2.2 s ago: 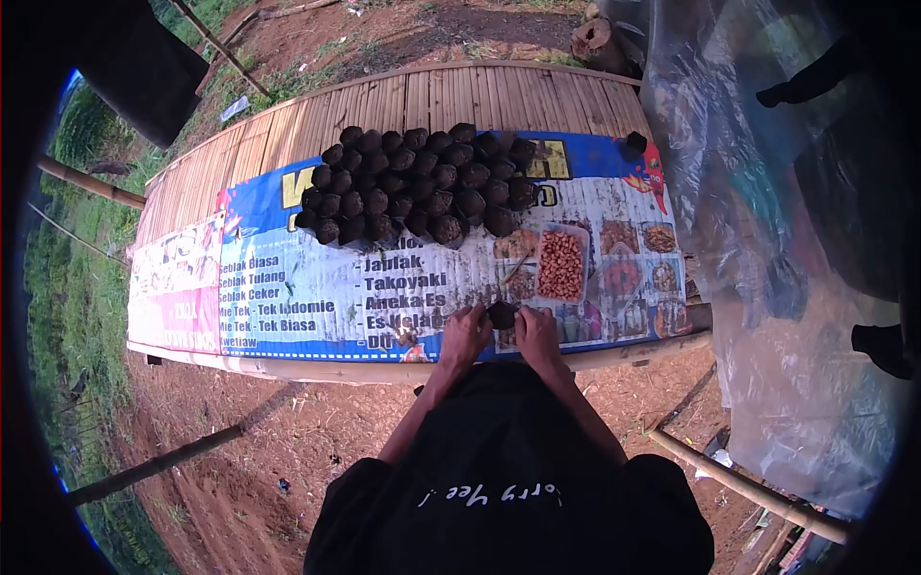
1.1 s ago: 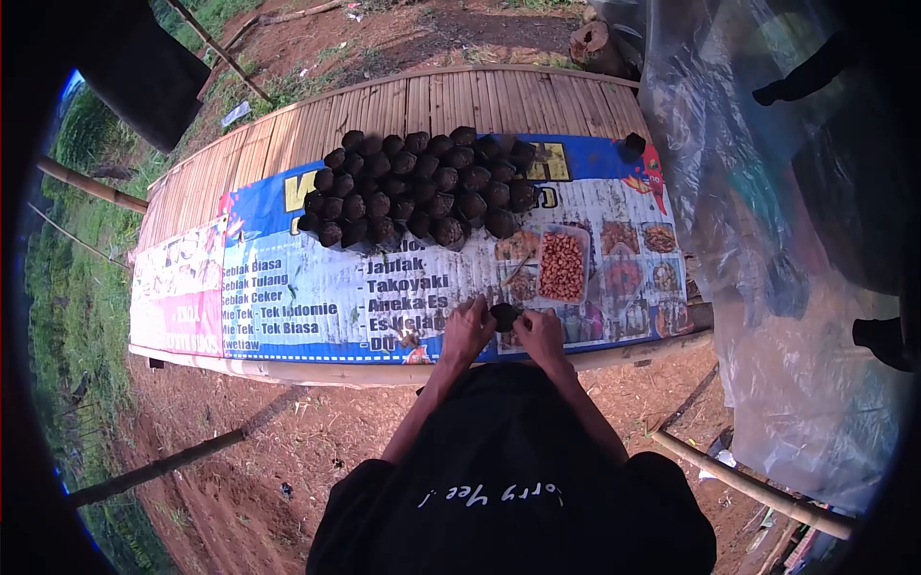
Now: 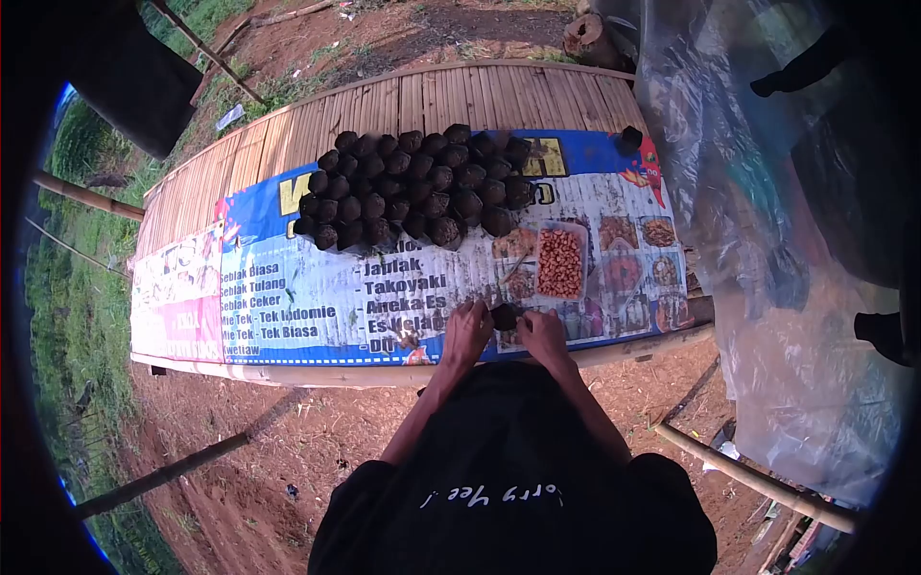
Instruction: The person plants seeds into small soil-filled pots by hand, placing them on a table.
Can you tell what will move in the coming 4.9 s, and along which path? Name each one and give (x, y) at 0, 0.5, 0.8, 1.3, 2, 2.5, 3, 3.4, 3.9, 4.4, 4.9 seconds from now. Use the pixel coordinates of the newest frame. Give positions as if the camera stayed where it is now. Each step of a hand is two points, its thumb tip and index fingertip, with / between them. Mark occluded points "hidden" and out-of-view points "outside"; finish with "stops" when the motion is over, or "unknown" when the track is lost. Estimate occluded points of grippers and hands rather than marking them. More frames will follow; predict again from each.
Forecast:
small black soil-filled pot: (504, 316) (504, 314) (506, 312) (503, 317) (516, 316) (515, 315) (578, 280) (617, 206) (609, 165) (609, 142) (607, 140)
left hand: (487, 316)/(483, 314) (489, 307)/(481, 301) (488, 305)/(485, 304) (486, 315)/(482, 311) (487, 308)/(483, 305) (499, 326)/(501, 302) (551, 297)/(557, 270) (593, 225)/(598, 202) (594, 181)/(593, 160) (597, 158)/(591, 139) (597, 160)/(591, 139)
right hand: (518, 320)/(526, 326) (517, 314)/(528, 320) (512, 320)/(520, 325) (514, 317)/(523, 322) (525, 314)/(533, 324) (510, 332)/(523, 298) (565, 303)/(581, 271) (608, 230)/(618, 207) (599, 187)/(609, 166) (602, 159)/(613, 154) (613, 161)/(614, 159)

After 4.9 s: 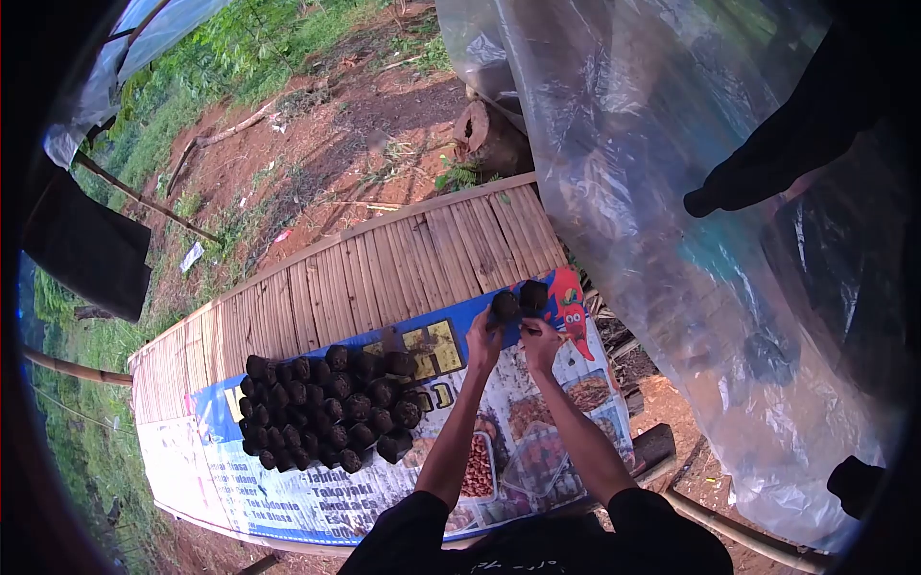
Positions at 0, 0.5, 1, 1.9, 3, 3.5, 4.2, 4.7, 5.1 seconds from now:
small black soil-filled pot: (400, 364) (400, 364) (400, 364) (421, 384) (406, 496) (399, 506) (409, 524) stops
left hand: (500, 327)/(488, 303) (483, 392)/(474, 375) (432, 471)/(424, 461) (416, 478)/(412, 467) (411, 508)/(397, 489) (391, 509)/(385, 502) (399, 520)/(394, 519) (401, 515)/(397, 511) (400, 523)/(395, 520)
right hand: (520, 324)/(522, 318) (527, 380)/(527, 371) (435, 379)/(436, 350) (416, 399)/(423, 366) (413, 499)/(424, 486) (416, 502)/(426, 499) (422, 513)/(431, 512) stops

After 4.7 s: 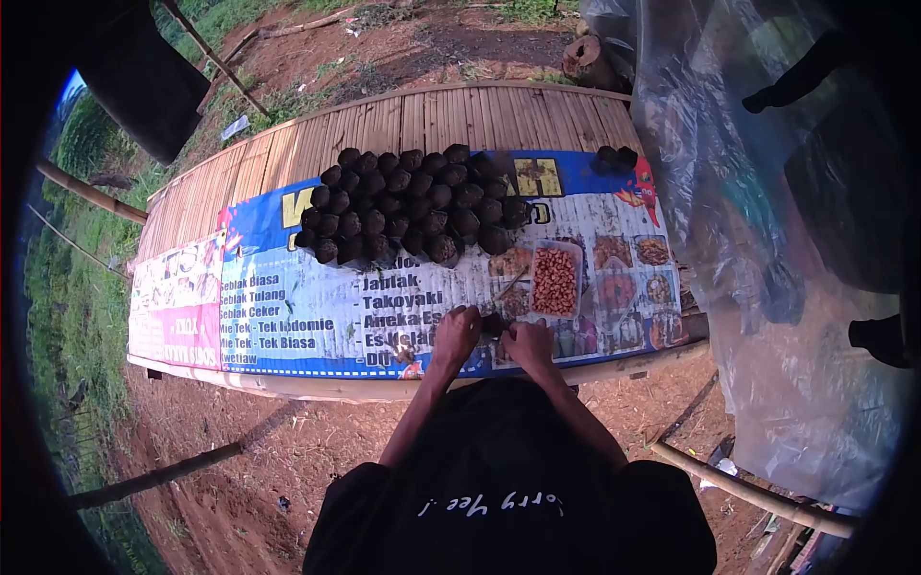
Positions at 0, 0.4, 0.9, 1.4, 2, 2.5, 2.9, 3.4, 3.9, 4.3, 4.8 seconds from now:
thin wooden stick: (509, 285) (509, 285) (503, 299) (507, 331) (501, 339) (498, 331) stops
left hand: (478, 321)/(475, 316) (474, 333)/(470, 328) (480, 326)/(477, 321) (470, 336)/(469, 322) (485, 344)/(485, 315) stops
right hand: (501, 333)/(512, 340) (504, 328)/(513, 330) (508, 301)/(500, 293) (508, 332)/(513, 325) (499, 344)/(499, 336) (500, 334)/(502, 328) (497, 336)/(497, 330) (498, 331)/(499, 324) (495, 334)/(495, 326) stops

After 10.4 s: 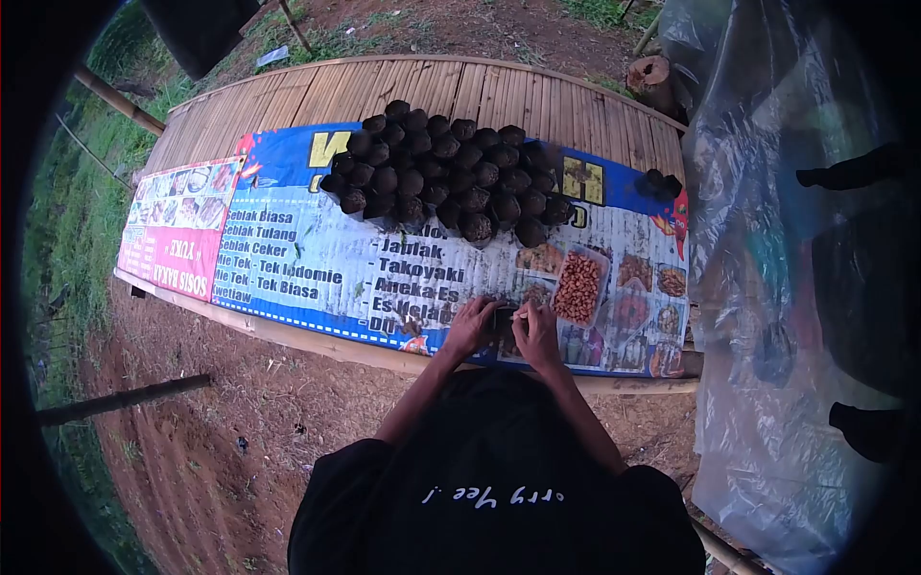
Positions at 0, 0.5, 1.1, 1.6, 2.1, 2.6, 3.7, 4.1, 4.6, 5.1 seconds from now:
left hand: (498, 331)/(502, 302) (498, 331)/(502, 302) (497, 332)/(502, 302) (498, 331)/(502, 302) (491, 333)/(496, 300) (473, 320)/(473, 300) (475, 319)/(477, 309) (479, 325)/(482, 309) (482, 330)/(484, 309) (494, 332)/(500, 302)
right hand: (517, 318)/(522, 314) (513, 318)/(518, 315) (512, 318)/(518, 314) (509, 320)/(515, 314) (523, 321)/(527, 317) (541, 348)/(541, 330) (559, 301)/(564, 297) (550, 311)/(556, 307) (527, 324)/(529, 319) (512, 320)/(511, 318)

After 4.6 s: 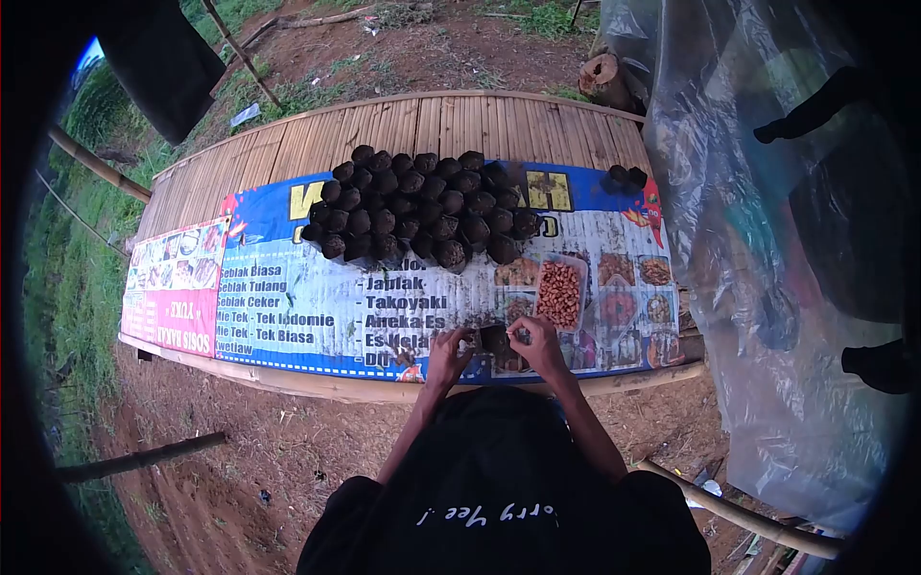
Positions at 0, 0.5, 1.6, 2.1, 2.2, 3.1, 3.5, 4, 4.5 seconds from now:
right hand: (511, 337)/(512, 331) (498, 335)/(496, 334) (492, 338)/(496, 332) (491, 338)/(495, 333) (491, 339)/(495, 334) (493, 337)/(498, 328) stops

